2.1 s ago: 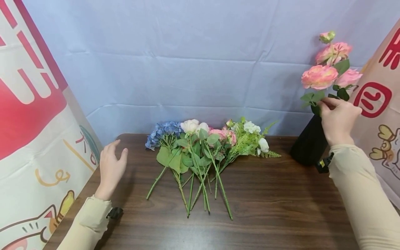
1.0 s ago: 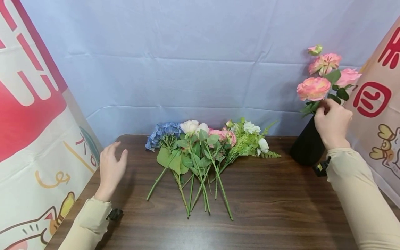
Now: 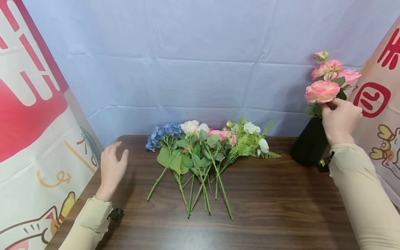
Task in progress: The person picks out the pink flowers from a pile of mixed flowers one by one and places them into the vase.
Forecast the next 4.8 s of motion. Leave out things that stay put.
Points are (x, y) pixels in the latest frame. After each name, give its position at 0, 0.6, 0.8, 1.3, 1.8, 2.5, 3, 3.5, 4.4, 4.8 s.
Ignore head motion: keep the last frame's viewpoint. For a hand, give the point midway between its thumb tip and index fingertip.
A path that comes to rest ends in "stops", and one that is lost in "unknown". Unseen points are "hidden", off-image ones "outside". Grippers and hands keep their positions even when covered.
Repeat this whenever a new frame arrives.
pink peony sprig with bud: (324, 90) (330, 93) (329, 97) (324, 102) stops
right hand: (328, 99) (334, 102) (333, 106) (330, 110) (329, 112) (334, 113) (330, 107) (304, 111) (265, 131) (257, 136)

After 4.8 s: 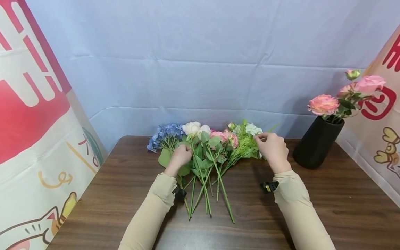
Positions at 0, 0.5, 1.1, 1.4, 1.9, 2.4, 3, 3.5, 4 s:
coral-pink rose with leaves: hidden hidden (186, 134) (185, 132) (182, 126) (180, 120) (181, 114) (180, 106) (171, 100)
left hand: (194, 153) (198, 149) (196, 145) (195, 143) (189, 138) (184, 131) (185, 126) (187, 119) (185, 114)
right hand: (259, 138) (257, 138) (256, 138) (256, 139) (256, 139) (256, 137) (248, 133) (242, 131) (235, 128)

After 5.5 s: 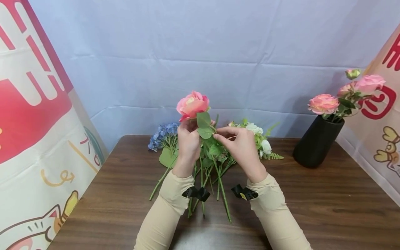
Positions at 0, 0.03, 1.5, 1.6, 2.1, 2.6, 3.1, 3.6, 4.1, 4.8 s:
coral-pink rose with leaves: (194, 109) (195, 109) (225, 99) (227, 98) (246, 86) (259, 77) (276, 66) (293, 59) (316, 54) (346, 53)
left hand: (210, 116) (210, 116) (196, 125) (193, 126) (173, 132) (162, 139) (157, 144) (148, 146) (136, 146) (128, 145)
right hand: (218, 133) (219, 133) (245, 120) (249, 118) (269, 105) (283, 95) (300, 85) (313, 81) (328, 77) (340, 80)

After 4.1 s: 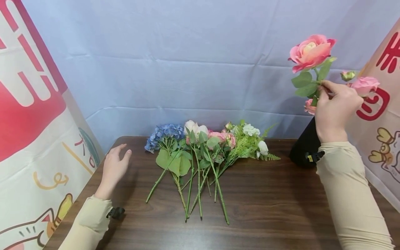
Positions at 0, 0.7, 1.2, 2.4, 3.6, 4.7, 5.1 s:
coral-pink rose with leaves: (312, 56) (342, 55) (349, 64) (355, 76) (353, 90) (357, 89) (353, 90)
left hand: (133, 147) (124, 146) (125, 147) (123, 147) (123, 147) (132, 141) (136, 138)
right hand: (324, 79) (336, 82) (337, 91) (346, 99) (347, 95) (353, 96) (350, 97)

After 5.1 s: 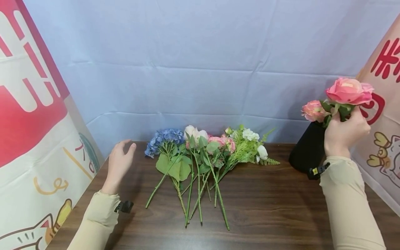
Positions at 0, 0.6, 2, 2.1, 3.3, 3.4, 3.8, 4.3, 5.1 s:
coral-pink rose with leaves: (349, 94) (342, 100) (333, 109) stops
left hand: (137, 142) (137, 142) (153, 137) (155, 136) (173, 131) (176, 131) (183, 134) (189, 142) (192, 152)
right hand: (346, 102) (343, 111) (336, 122) (336, 122) (346, 115) (341, 115) (313, 116) (287, 120) (256, 122)

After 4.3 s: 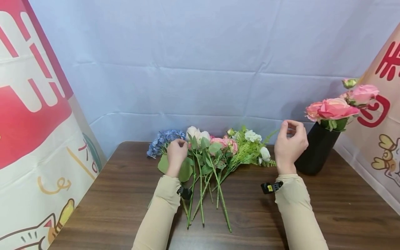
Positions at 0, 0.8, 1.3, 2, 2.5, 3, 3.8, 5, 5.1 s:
pink tulip: hidden hidden hidden (188, 143) (186, 138) (186, 130) (187, 117) (167, 101) (165, 100)
left hand: (191, 142) (194, 153) (197, 156) (197, 154) (197, 150) (195, 142) (198, 130) (185, 117) (183, 117)
right hand: (290, 121) (259, 123) (244, 127) (241, 128) (241, 128) (242, 127) (240, 126) (232, 127) (232, 127)

